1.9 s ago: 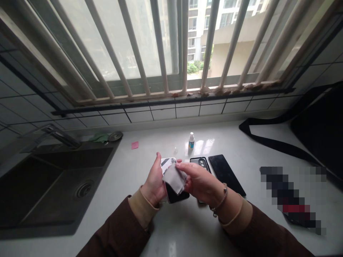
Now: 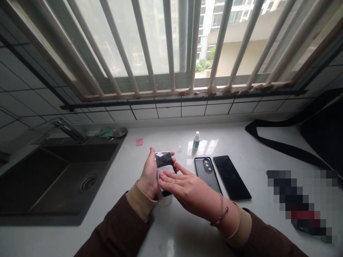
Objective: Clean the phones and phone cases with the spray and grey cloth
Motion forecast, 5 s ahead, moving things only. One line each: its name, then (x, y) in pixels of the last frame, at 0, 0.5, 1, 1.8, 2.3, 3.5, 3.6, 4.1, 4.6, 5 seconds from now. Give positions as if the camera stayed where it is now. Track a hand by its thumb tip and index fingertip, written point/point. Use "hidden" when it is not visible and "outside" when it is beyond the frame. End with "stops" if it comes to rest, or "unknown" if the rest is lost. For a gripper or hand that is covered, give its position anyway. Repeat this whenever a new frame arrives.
lilac smartphone: (166, 172) (162, 170) (172, 163) (179, 167) (171, 161) (176, 167) (177, 168) (170, 158) (177, 170) (175, 167)
grey cleaning cloth: (165, 173) (163, 176) (170, 169) (196, 139) (175, 158) (179, 154) (181, 150) (164, 170) (180, 150) (171, 161)
left hand: (154, 149)/(173, 154) (148, 149)/(166, 151) (164, 151)/(181, 157) (173, 153)/(190, 159) (167, 150)/(179, 149) (171, 151)/(185, 149) (174, 151)/(187, 148) (165, 150)/(178, 156) (174, 152)/(186, 146) (168, 150)/(184, 154)
right hand: (172, 187)/(159, 185) (167, 194)/(156, 187) (176, 180)/(162, 175) (199, 151)/(193, 140) (178, 176)/(170, 159) (173, 181)/(174, 153) (175, 176)/(177, 150) (167, 219)/(159, 177) (177, 174)/(176, 149) (170, 200)/(164, 165)

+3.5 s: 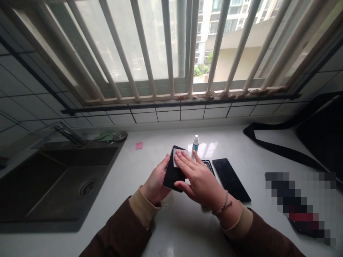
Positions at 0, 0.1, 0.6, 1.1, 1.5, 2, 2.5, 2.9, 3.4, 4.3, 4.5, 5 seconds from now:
lilac smartphone: (176, 170) (177, 171) (170, 161) (177, 174) (175, 170) (175, 173) (172, 167) (164, 161) (161, 158) (175, 172) (174, 170) (168, 162)
grey cleaning cloth: (179, 157) (181, 153) (164, 173) (180, 153) (171, 164) (176, 159) (177, 158) (169, 174) (168, 179) (184, 152) (183, 155) (172, 169)
left hand: (171, 154)/(185, 153) (174, 154)/(187, 151) (165, 153)/(177, 159) (174, 155)/(185, 149) (168, 153)/(183, 157) (168, 153)/(185, 154) (170, 153)/(182, 151) (159, 152)/(172, 154) (154, 149)/(170, 150) (172, 155)/(189, 163) (170, 154)/(187, 159) (164, 152)/(177, 153)
right hand: (173, 185)/(174, 157) (175, 179)/(177, 153) (167, 223)/(159, 180) (177, 177)/(176, 153) (171, 203)/(165, 169) (173, 187)/(169, 160) (177, 178)/(173, 158) (171, 197)/(164, 175) (178, 189)/(166, 182) (189, 163)/(181, 151) (190, 165)/(177, 155) (172, 192)/(166, 175)

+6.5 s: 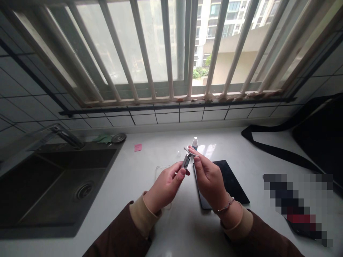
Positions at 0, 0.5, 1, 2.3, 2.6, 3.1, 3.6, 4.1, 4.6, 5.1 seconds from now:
lilac smartphone: (183, 168) (185, 174) (185, 175) (186, 174) (185, 169) (182, 166) (183, 166) (181, 176) (181, 173) (168, 164)
grey cleaning cloth: (190, 152) (192, 155) (192, 159) (192, 156) (191, 156) (183, 157) (185, 154) (180, 159) (178, 159) (173, 169)
left hand: (187, 169)/(193, 171) (192, 182)/(191, 160) (191, 186)/(193, 164) (191, 185)/(194, 163) (188, 173)/(194, 169) (184, 168)/(188, 173) (185, 168)/(189, 167) (184, 166)/(188, 162) (175, 157)/(185, 159) (163, 153)/(170, 162)
right hand: (196, 160)/(189, 149) (200, 164)/(191, 152) (199, 167)/(191, 156) (200, 162)/(193, 149) (198, 162)/(190, 151) (188, 170)/(178, 159) (190, 166)/(180, 156) (188, 170)/(178, 160) (186, 171)/(174, 161) (180, 179)/(168, 175)

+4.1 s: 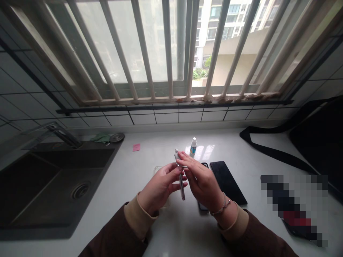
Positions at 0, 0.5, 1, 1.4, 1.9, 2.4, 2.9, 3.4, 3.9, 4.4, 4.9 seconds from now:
lilac smartphone: (180, 176) (180, 174) (167, 164) (162, 163) (165, 160) (158, 157) (165, 160) (157, 155) (163, 156) (163, 158) (170, 165)
grey cleaning cloth: (180, 160) (177, 160) (172, 169) (170, 169) (175, 167) (182, 167) (185, 169) (185, 167) (189, 161) (189, 162) (180, 168)
left hand: (183, 166)/(187, 162) (174, 158)/(184, 160) (162, 153)/(169, 162) (153, 153)/(164, 160) (165, 155)/(170, 159) (150, 150)/(161, 155) (169, 158)/(162, 151) (166, 157)/(152, 149) (157, 152)/(167, 154) (152, 153)/(169, 155) (166, 161)/(181, 159)
right hand: (187, 170)/(177, 161) (185, 172)/(173, 161) (179, 180)/(167, 175) (178, 180)/(167, 176) (182, 176)/(171, 170) (185, 167)/(177, 160) (188, 158)/(181, 160) (190, 156)/(183, 158) (196, 153)/(188, 153) (192, 155)/(187, 153) (185, 178)/(178, 163)

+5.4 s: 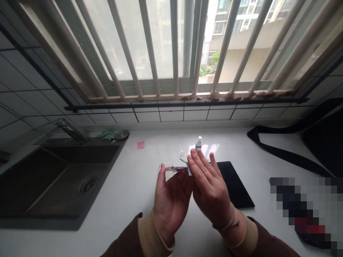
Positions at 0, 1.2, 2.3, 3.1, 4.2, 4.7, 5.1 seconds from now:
lilac smartphone: (177, 168) (186, 176) (180, 173) (184, 177) (192, 188) (176, 170) (169, 169)
grey cleaning cloth: (188, 166) (199, 157) (188, 162) (197, 156) (192, 158) (175, 173) (174, 185)
left hand: (167, 165)/(184, 162) (179, 166)/(196, 173) (178, 165)/(183, 172) (180, 167)/(188, 171) (184, 171)/(206, 183) (167, 162)/(181, 161) (160, 161)/(173, 159)
right hand: (194, 174)/(188, 159) (204, 159)/(197, 148) (195, 173)/(186, 159) (201, 165)/(194, 149) (197, 166)/(187, 155) (181, 192)/(167, 185) (184, 201)/(168, 199)

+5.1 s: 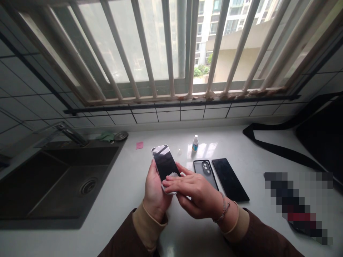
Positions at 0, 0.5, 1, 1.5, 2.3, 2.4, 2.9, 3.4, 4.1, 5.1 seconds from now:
lilac smartphone: (166, 167) (172, 167) (177, 170) (178, 166) (177, 170) (176, 169) (172, 164) (174, 170) (177, 164) (175, 168)
grey cleaning cloth: (170, 181) (198, 156) (181, 157) (175, 168) (180, 159) (181, 159) (184, 159) (187, 161) (188, 161) (189, 154)
left hand: (157, 159)/(170, 157) (171, 158)/(177, 160) (184, 174)/(178, 161) (173, 170)/(176, 161) (182, 173)/(175, 157) (182, 173)/(173, 157) (180, 168)/(171, 157) (175, 160)/(181, 164) (168, 157)/(169, 149) (164, 156)/(176, 153)
right hand: (180, 196)/(165, 194) (207, 153)/(197, 149) (187, 167)/(176, 158) (178, 181)/(168, 178) (185, 169)/(175, 158) (186, 168)/(176, 158) (185, 172)/(176, 164) (193, 163)/(185, 151) (189, 159)/(181, 155) (191, 163)/(184, 150)

